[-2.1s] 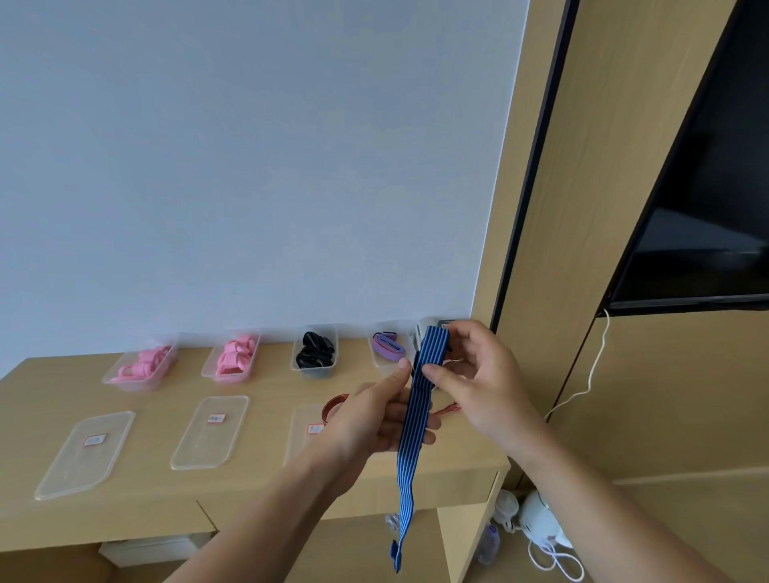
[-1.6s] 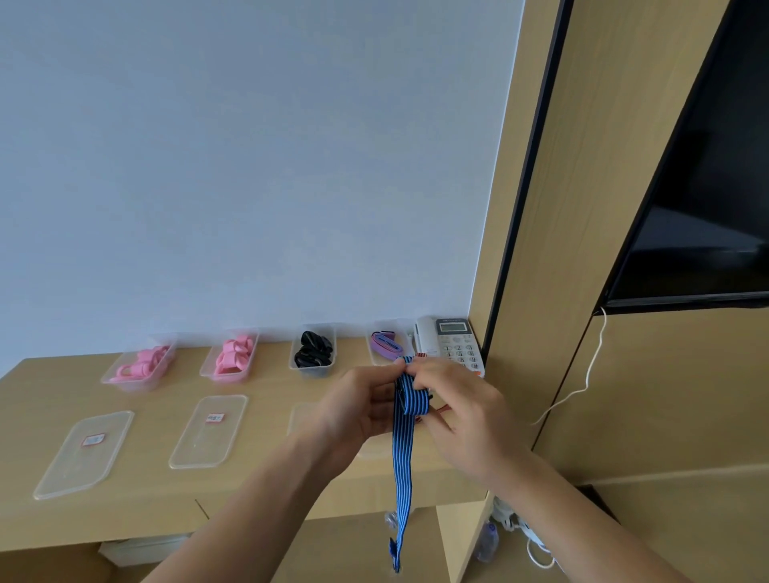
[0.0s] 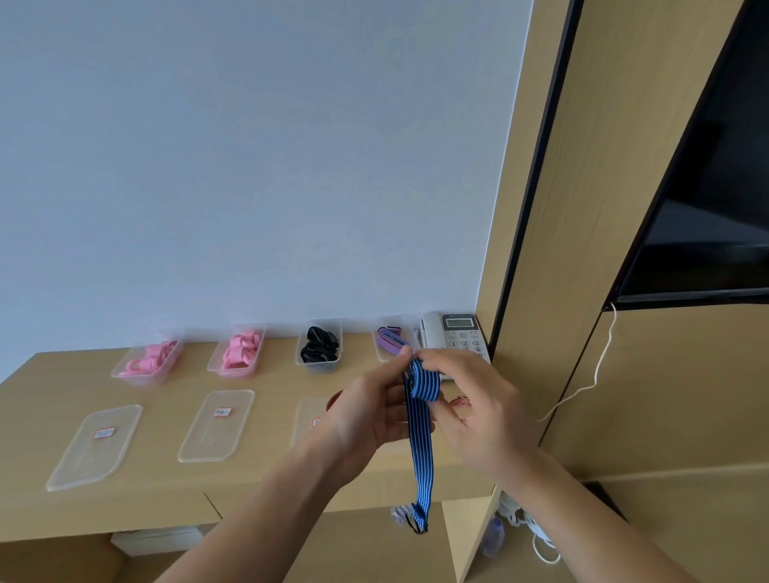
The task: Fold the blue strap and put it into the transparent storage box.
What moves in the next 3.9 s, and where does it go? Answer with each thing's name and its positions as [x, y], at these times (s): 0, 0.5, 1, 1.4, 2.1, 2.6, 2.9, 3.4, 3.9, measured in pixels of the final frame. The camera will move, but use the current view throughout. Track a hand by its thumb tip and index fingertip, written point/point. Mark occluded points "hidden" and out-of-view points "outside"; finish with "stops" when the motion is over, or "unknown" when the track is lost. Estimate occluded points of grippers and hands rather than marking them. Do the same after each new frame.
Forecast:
blue striped strap with hooks: [419, 394] [414, 404] [416, 406] [422, 390] [416, 405] [416, 407] [434, 389] [438, 385] [428, 384]
left hand: [412, 348]/[436, 378] [413, 368]/[430, 374] [427, 382]/[423, 367] [419, 360]/[433, 390] [410, 359]/[431, 374] [416, 376]/[433, 382] [417, 380]/[441, 401] [434, 432]/[441, 391] [421, 421]/[431, 379]
right hand: [433, 386]/[425, 360] [422, 390]/[426, 371] [424, 401]/[418, 364] [426, 381]/[433, 345] [444, 401]/[410, 378] [415, 388]/[405, 367] [439, 360]/[435, 346] [443, 365]/[449, 333] [434, 377]/[438, 337]

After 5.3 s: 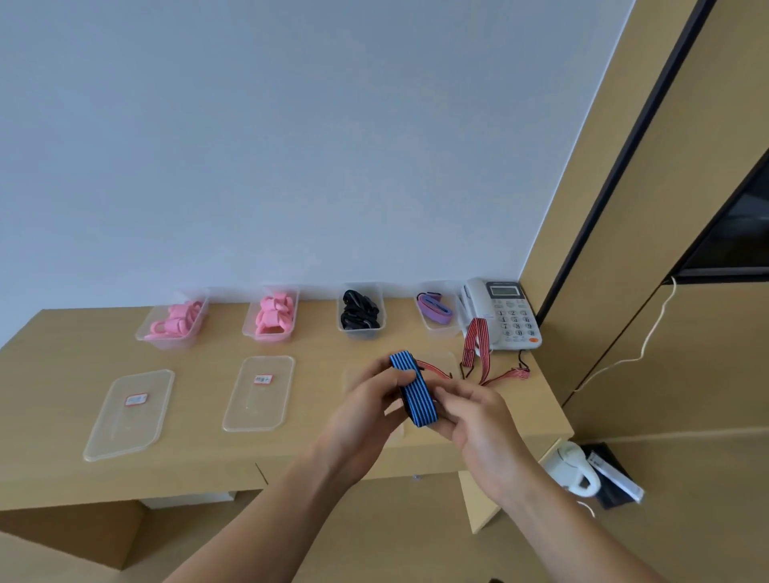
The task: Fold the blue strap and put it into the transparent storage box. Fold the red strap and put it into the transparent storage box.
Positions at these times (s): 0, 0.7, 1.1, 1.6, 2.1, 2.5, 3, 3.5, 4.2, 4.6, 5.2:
blue striped strap with hooks: [415, 388] [449, 320] [434, 308] [426, 316] [429, 314] [435, 317] stops
red striped strap with hooks: [476, 361] [476, 361] [476, 361] [476, 361] [476, 361] [475, 322] [514, 312] [635, 276] outside hidden hidden
left hand: [411, 380]/[420, 366] [422, 335]/[419, 322] [424, 314]/[414, 312] [410, 320]/[409, 314] [417, 308]/[407, 304] [465, 397]/[456, 366] [466, 388]/[477, 378] [502, 316]/[528, 358] [635, 388]/[635, 354] [655, 390]/[654, 394] [567, 336]/[604, 373]
right hand: [433, 393]/[416, 382] [447, 326]/[445, 307] [437, 313]/[435, 304] [430, 323]/[429, 308] [428, 316]/[428, 307] [476, 366]/[500, 362] [504, 357]/[502, 359] [531, 365]/[527, 364] [646, 337]/[594, 367] [630, 345]/[626, 347] [589, 349]/[598, 337]

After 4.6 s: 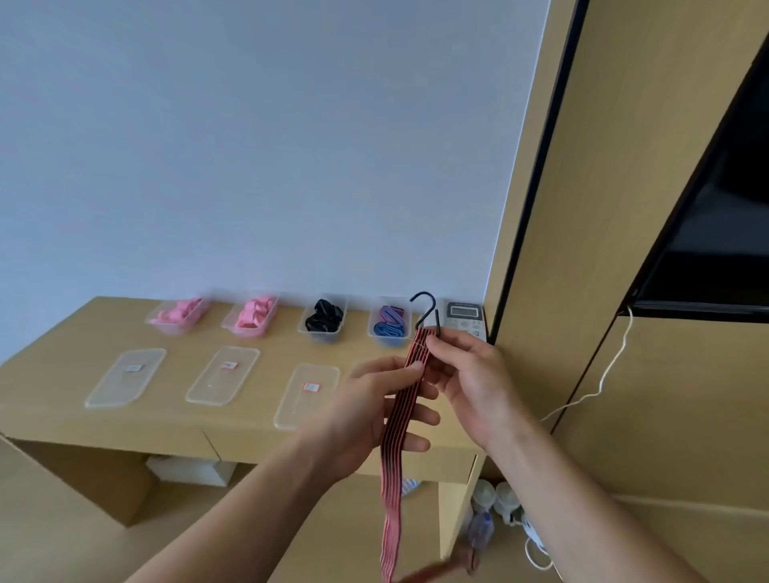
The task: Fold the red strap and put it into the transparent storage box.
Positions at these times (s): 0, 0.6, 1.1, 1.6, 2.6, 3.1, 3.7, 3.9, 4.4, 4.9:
red striped strap with hooks: [398, 421] [358, 397] [348, 375] [362, 380] [352, 376] [376, 387] [377, 402] [367, 399] [378, 403] [375, 406]
left hand: [423, 373]/[433, 380] [367, 324]/[397, 358] [363, 339]/[380, 344] [361, 344]/[378, 361] [356, 334]/[365, 347] [370, 358]/[391, 384] [377, 361]/[394, 370] [374, 360]/[393, 369] [375, 369]/[393, 389] [369, 354]/[396, 382]
right hand: [425, 338]/[418, 338] [398, 340]/[386, 326] [364, 326]/[369, 301] [375, 324]/[372, 314] [353, 358]/[367, 319] [377, 361]/[383, 333] [405, 389]/[382, 371] [381, 378]/[379, 369] [384, 377]/[381, 359] [380, 376]/[385, 352]

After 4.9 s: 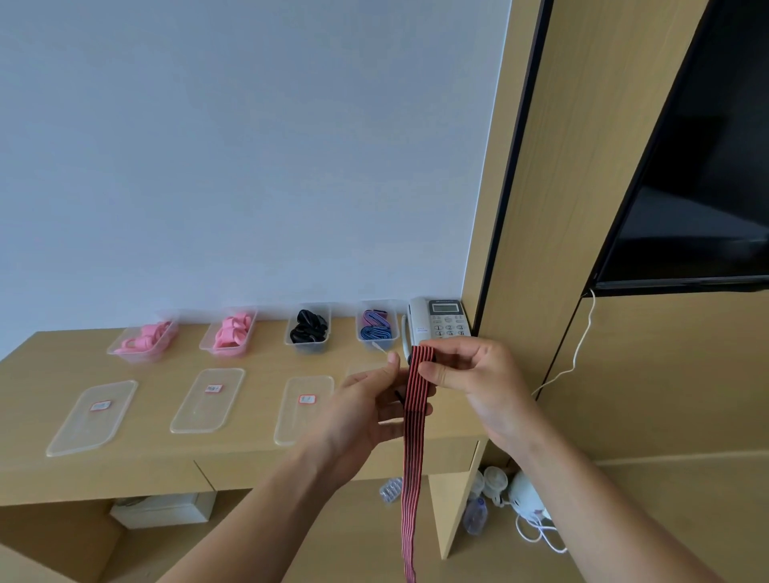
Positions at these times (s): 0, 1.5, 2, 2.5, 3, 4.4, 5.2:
red striped strap with hooks: [416, 399] [420, 388] [420, 397] [410, 387] [409, 383] [414, 385] [414, 375]
left hand: [401, 350]/[426, 374] [399, 365]/[432, 388] [403, 354]/[437, 386] [408, 339]/[424, 350] [409, 345]/[427, 356] [408, 342]/[429, 353] [411, 340]/[435, 358]
right hand: [418, 370]/[418, 346] [421, 348]/[419, 331] [432, 358]/[430, 344] [417, 383]/[416, 375] [407, 376]/[409, 337] [441, 374]/[416, 362] [417, 357]/[416, 333]

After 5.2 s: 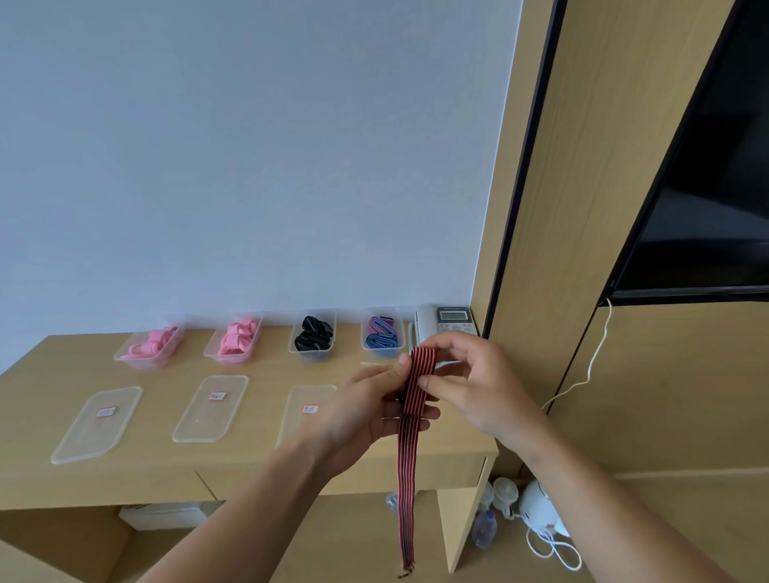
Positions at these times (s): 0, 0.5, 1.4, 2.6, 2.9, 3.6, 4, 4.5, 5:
red striped strap with hooks: [415, 397] [413, 391] [408, 410] [418, 419] [412, 424] [422, 412] [423, 404] [414, 426] [413, 429]
left hand: [412, 359]/[437, 379] [398, 353]/[427, 389] [408, 373]/[425, 375] [410, 372]/[435, 405] [419, 388]/[434, 402] [422, 381]/[439, 404] [414, 369]/[442, 404] [413, 385]/[425, 392] [416, 400]/[438, 402]
right hand: [418, 378]/[417, 352] [428, 363]/[430, 336] [404, 406]/[420, 356] [414, 426]/[422, 399] [423, 411]/[420, 402] [430, 395]/[424, 359] [437, 386]/[431, 357] [415, 420]/[410, 410] [409, 415]/[403, 386]

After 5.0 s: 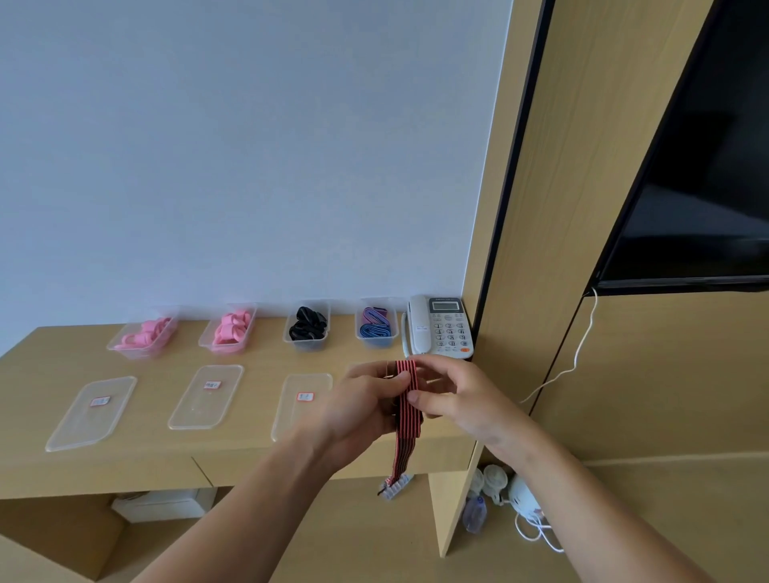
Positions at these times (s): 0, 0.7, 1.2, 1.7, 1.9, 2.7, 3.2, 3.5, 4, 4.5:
red striped strap with hooks: [407, 406] [416, 387] [418, 378] [411, 390] [400, 394] [417, 392] [414, 388] [404, 399] [389, 392] [384, 395]
left hand: [410, 379]/[431, 381] [401, 372]/[427, 394] [403, 376]/[425, 394] [402, 350]/[422, 365] [397, 359]/[408, 361] [412, 368]/[428, 402] [398, 360]/[434, 404] [394, 352]/[421, 378] [384, 359]/[399, 373] [382, 366]/[391, 377]
right hand: [404, 393]/[397, 365] [418, 370]/[422, 334] [424, 362]/[435, 324] [417, 395]/[417, 372] [406, 403]/[409, 389] [417, 379]/[420, 340] [422, 380]/[420, 340] [408, 413]/[407, 391] [395, 422]/[403, 386] [396, 435]/[396, 394]

